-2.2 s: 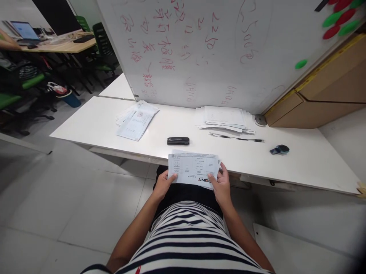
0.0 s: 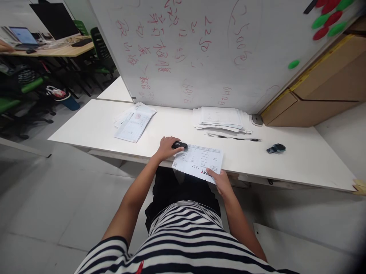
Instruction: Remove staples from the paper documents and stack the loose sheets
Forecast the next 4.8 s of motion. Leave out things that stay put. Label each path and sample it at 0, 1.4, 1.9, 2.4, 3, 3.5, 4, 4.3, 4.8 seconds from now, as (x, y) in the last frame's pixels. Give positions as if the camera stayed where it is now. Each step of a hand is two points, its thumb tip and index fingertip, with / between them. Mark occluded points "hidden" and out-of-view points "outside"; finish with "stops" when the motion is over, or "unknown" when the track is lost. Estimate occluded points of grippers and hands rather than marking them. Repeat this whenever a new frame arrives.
black stapler: (178, 145) (181, 146) (176, 139) (175, 138) (176, 139) stops
printed PONY form set: (198, 161) (198, 163) (200, 161) (214, 157) (209, 159) (214, 155) (213, 159) (212, 156) (225, 114)
left hand: (182, 147)/(181, 142) (183, 128)/(184, 124) (176, 141)/(172, 139) (175, 141)/(171, 138) (175, 142)/(171, 139) stops
right hand: (207, 168)/(207, 165) (206, 171)/(206, 169) (207, 170)/(207, 167) (221, 169)/(221, 164) (216, 169)/(217, 166) (221, 166)/(222, 161) (220, 170)/(220, 167) (220, 165)/(221, 162) (232, 119)/(249, 110)

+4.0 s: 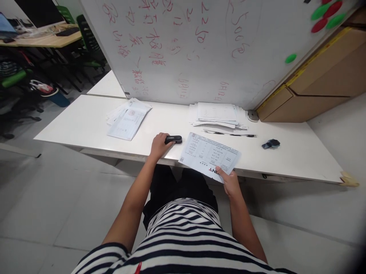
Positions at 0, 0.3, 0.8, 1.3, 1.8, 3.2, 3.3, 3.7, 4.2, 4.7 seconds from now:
printed PONY form set: (210, 156) (208, 153) (221, 110) (218, 113) stops
form set with red stamp: (129, 121) (129, 121) (129, 121) (129, 121) (129, 121) (127, 118) (126, 117) (131, 117) (121, 113) (127, 116)
left hand: (173, 142)/(171, 137) (173, 142)/(171, 137) (173, 141)/(170, 137) (173, 141)/(169, 137) (173, 141)/(169, 137) (132, 127)/(132, 128) (130, 127)/(131, 128) (133, 131)/(133, 130) (124, 129)/(128, 132) (128, 128)/(127, 135)
right hand: (217, 167)/(216, 164) (217, 162)/(217, 159) (228, 115)/(245, 106) (221, 123)/(226, 116) (218, 122)/(216, 119) (208, 154)/(210, 146) stops

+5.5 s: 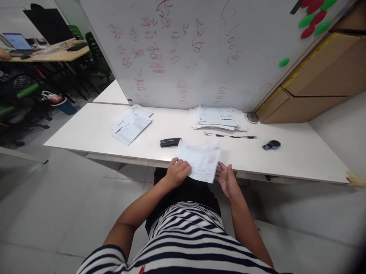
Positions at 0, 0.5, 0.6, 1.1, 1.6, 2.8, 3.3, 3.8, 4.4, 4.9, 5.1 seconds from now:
black stapler: (170, 142) (170, 142) (170, 142) (170, 142) (170, 142) (170, 142) (174, 144) (175, 146) (179, 147) (179, 147) (176, 146)
form set with red stamp: (198, 161) (203, 169) (200, 167) (198, 163) (201, 168) (199, 155) (207, 156) (197, 155) stops
left hand: (188, 167)/(186, 170) (191, 177)/(196, 175) (187, 175)/(193, 172) (193, 178)/(194, 166) (191, 179)/(199, 171) (182, 155)/(180, 147) (174, 145)/(171, 141) (177, 149)/(176, 143) (185, 135)/(179, 132) (186, 136)/(181, 134) (184, 131)/(181, 133)
right hand: (229, 163)/(213, 158) (224, 166)/(215, 166) (229, 166)/(214, 165) (215, 172)/(213, 178) (214, 169)/(209, 168) (209, 165)/(209, 160) (213, 164)/(214, 164) (207, 161)/(207, 160) stops

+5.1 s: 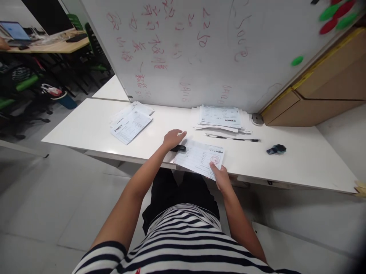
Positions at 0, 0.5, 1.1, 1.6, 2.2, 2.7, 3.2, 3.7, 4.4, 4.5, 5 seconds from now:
form set with red stamp: (200, 158) (217, 162) (221, 164) (221, 163) (228, 117) (219, 118) stops
PONY form set with table: (133, 127) (133, 127) (133, 127) (133, 127) (133, 127) (133, 127) (133, 127) (130, 123) (122, 120) (122, 120) (127, 123)
left hand: (186, 132)/(182, 133) (178, 126)/(180, 131) (177, 126)/(179, 132) (179, 127)/(180, 132) (177, 126)/(178, 133) (177, 126)/(177, 134) (152, 119)/(157, 122) (134, 132)/(135, 134) (127, 133)/(127, 135) (127, 132)/(127, 135) (134, 133)/(131, 133)
right hand: (209, 162)/(209, 163) (229, 169)/(227, 167) (233, 171)/(232, 169) (232, 170)/(232, 170) (240, 120)/(242, 120) (217, 138)/(223, 128) (211, 151)/(214, 144) stops

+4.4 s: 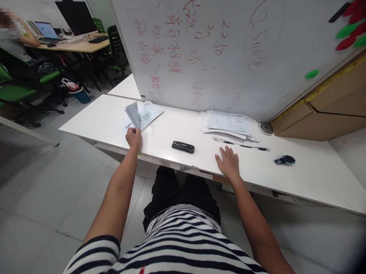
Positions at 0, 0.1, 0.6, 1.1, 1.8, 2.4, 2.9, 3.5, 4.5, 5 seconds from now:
PONY form set with table: (134, 116) (134, 117) (139, 119) (136, 123) (154, 137) (153, 138) (155, 136) (154, 137) (199, 167) (205, 171)
blank white sheet: hidden hidden hidden hidden hidden hidden hidden (162, 146) (154, 144) (154, 144)
left hand: (137, 129)/(137, 131) (137, 128)/(137, 131) (144, 130)/(141, 129) (144, 129)/(135, 126) (152, 150)/(152, 147) (158, 147)/(145, 139) (154, 146)/(148, 139) (153, 142)/(149, 140) (187, 168)/(192, 167) (187, 171)/(179, 152)

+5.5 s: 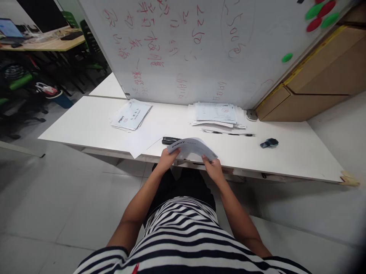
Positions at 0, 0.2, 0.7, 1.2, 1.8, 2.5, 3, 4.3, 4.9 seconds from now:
PONY form set with table: (192, 148) (194, 148) (207, 157) (204, 156) (202, 157) (200, 157) (201, 157) (213, 153) (214, 114)
left hand: (181, 149)/(182, 146) (181, 151)/(181, 149) (180, 146)/(176, 136) (178, 145)/(176, 138) (178, 146)/(177, 138) (190, 133)/(185, 130) (188, 129)/(185, 128) (179, 145)/(176, 137) (178, 145)/(176, 138)
right hand: (205, 155)/(202, 153) (206, 155)/(203, 152) (217, 168)/(216, 165) (214, 164)/(213, 164) (212, 165)/(211, 164) (210, 165)/(209, 165) (211, 165)/(209, 165) (224, 162)/(222, 162) (227, 119)/(228, 117)

